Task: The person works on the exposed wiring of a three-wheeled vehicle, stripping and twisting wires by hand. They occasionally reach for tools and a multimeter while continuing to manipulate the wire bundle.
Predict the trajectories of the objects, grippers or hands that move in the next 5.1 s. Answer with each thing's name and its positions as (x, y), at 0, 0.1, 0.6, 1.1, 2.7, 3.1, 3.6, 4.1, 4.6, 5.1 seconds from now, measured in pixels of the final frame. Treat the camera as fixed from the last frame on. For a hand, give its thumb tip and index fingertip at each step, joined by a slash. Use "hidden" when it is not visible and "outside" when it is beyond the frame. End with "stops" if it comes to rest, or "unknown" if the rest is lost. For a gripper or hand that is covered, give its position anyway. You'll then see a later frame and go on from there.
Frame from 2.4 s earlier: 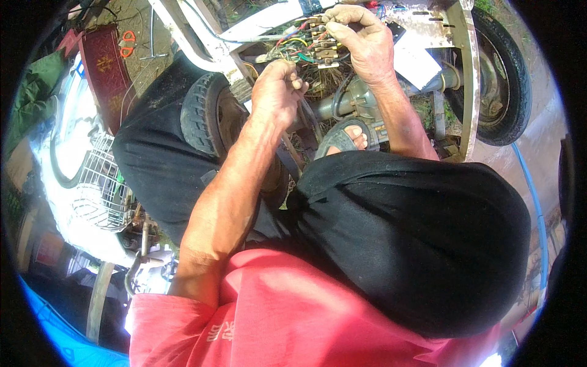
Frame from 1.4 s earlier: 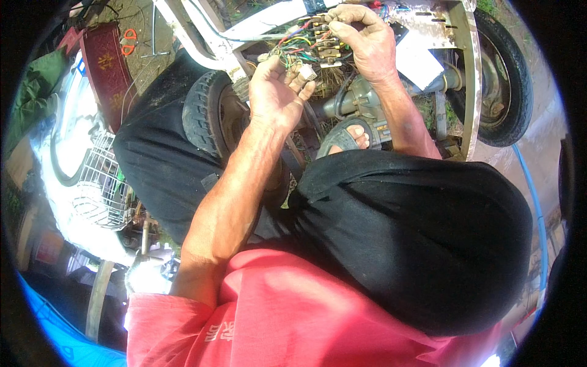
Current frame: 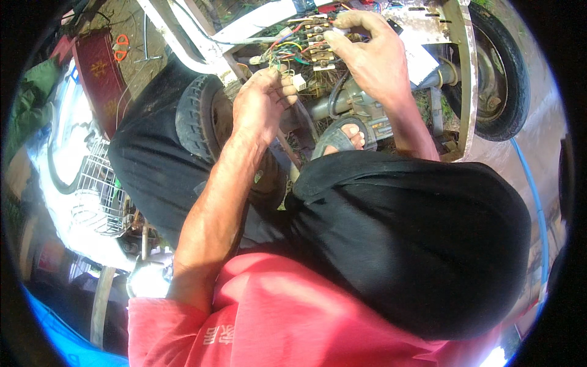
multicolored wire bundle with connectors: (295, 48) (291, 49) (290, 51) (289, 48) (285, 54) (286, 56) (288, 56) (289, 54) (301, 52) (295, 50)
left hand: (272, 71)/(282, 71) (268, 71)/(280, 71) (265, 70)/(282, 69) (268, 67)/(281, 66) (247, 81)/(256, 77) (248, 74)/(254, 67) (244, 86)/(249, 67) (279, 87)/(285, 79) (280, 74)/(278, 68) (269, 52)/(270, 50)
right hand: (335, 34)/(343, 25) (340, 49)/(344, 43) (316, 99)/(318, 87) (283, 76)/(288, 69) (296, 71)/(297, 64) (300, 89)/(299, 81) (293, 93)/(292, 87) (292, 93)/(292, 88) (329, 77)/(336, 63) (325, 42)/(331, 29)

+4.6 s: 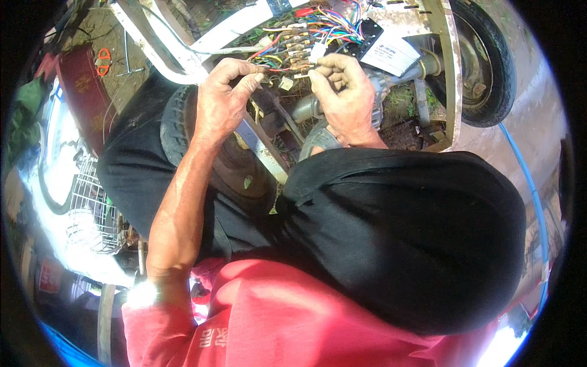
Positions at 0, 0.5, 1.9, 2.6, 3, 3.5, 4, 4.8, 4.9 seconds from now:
controller box with white label: (389, 52) (389, 52) (389, 52) (389, 52) (389, 52) (387, 49) (387, 51) (381, 31) (377, 25)
left hand: (259, 78)/(257, 73) (247, 58)/(248, 55) (259, 56)/(256, 55) (265, 57)/(261, 54) (258, 47)/(260, 48) (254, 43)/(251, 43) (271, 47)/(265, 43) (276, 55)/(272, 52) (271, 52)/(268, 51)
right hand: (309, 78)/(315, 63) (302, 42)/(308, 29) (283, 51)/(286, 43) (283, 38)/(288, 34) (286, 32)/(290, 27) (283, 44)/(286, 40) (282, 43)/(284, 42) (275, 32)/(276, 34) (274, 32)/(275, 34)

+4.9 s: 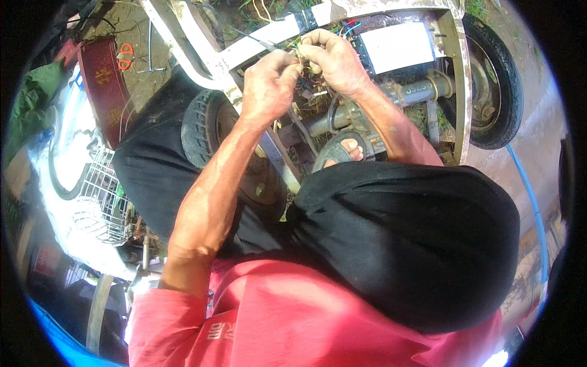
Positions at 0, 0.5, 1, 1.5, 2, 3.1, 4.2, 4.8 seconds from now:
multicolored wire bundle with connectors: (302, 59) (295, 64) (293, 65) (294, 70) (290, 70) (283, 68) (283, 74) (281, 74)
left hand: (296, 66)/(293, 65) (284, 58)/(285, 58) (287, 64)/(280, 52) (289, 67)/(281, 52) (284, 65)/(284, 62) (273, 58)/(278, 63) (272, 58)/(277, 68) (265, 61)/(273, 63)
right hand: (300, 47)/(301, 49) (294, 54)/(298, 52) (293, 60)/(299, 55) (296, 65)/(301, 59) (293, 73)/(298, 62) (286, 69)/(293, 63) (285, 70)/(288, 63) (282, 69)/(281, 62)

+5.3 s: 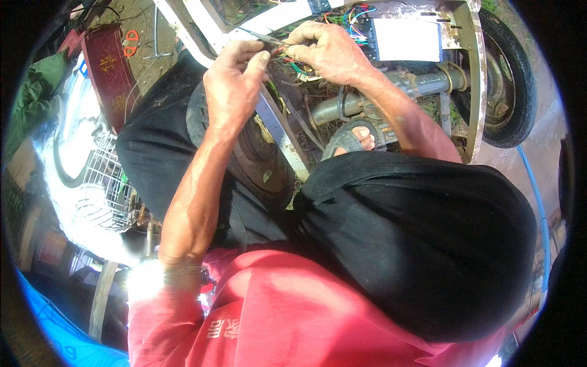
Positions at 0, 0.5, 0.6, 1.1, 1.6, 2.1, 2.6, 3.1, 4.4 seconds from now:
left hand: (267, 54)/(263, 48) (279, 55)/(277, 42) (281, 54)/(279, 45) (280, 50)/(276, 47) (273, 47)/(279, 56) (283, 60)/(277, 44) (275, 52)/(275, 53) (269, 51)/(271, 54) (277, 64)/(274, 48)

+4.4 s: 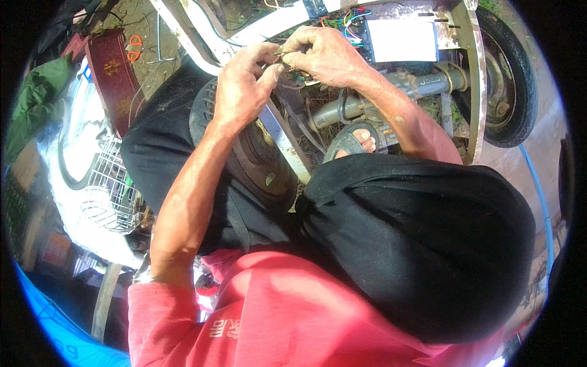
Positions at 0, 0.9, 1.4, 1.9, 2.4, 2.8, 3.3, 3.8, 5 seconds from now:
left hand: (276, 68)/(274, 53) (271, 54)/(273, 64) (276, 61)/(272, 53) (278, 57)/(271, 58) (279, 55)/(273, 62) (267, 58)/(265, 57) (281, 63)/(275, 55) (279, 62)/(273, 58) (290, 64)/(279, 56)

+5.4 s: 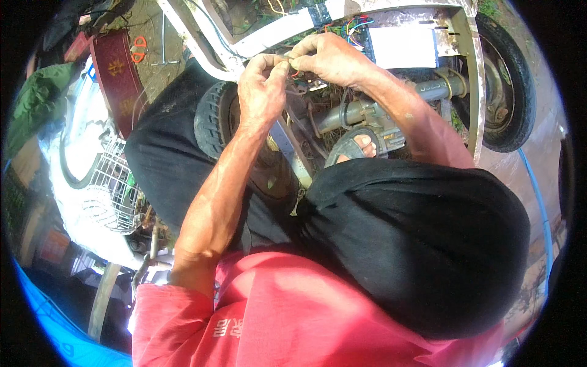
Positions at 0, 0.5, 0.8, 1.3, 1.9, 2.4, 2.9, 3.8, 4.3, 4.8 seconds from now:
left hand: (284, 64)/(283, 64) (285, 60)/(286, 59) (287, 67)/(284, 62) (283, 69)/(275, 68) (296, 76)/(292, 74) (295, 77)/(293, 71) (293, 72)/(291, 68) stops
right hand: (295, 64)/(294, 62) (295, 65)/(297, 63) (295, 66)/(297, 64) (291, 63)/(298, 66) (307, 65)/(309, 61) (303, 67)/(306, 62) (306, 64)/(307, 59) (306, 64)/(307, 61) (304, 65)/(303, 60) (302, 63)/(302, 56)

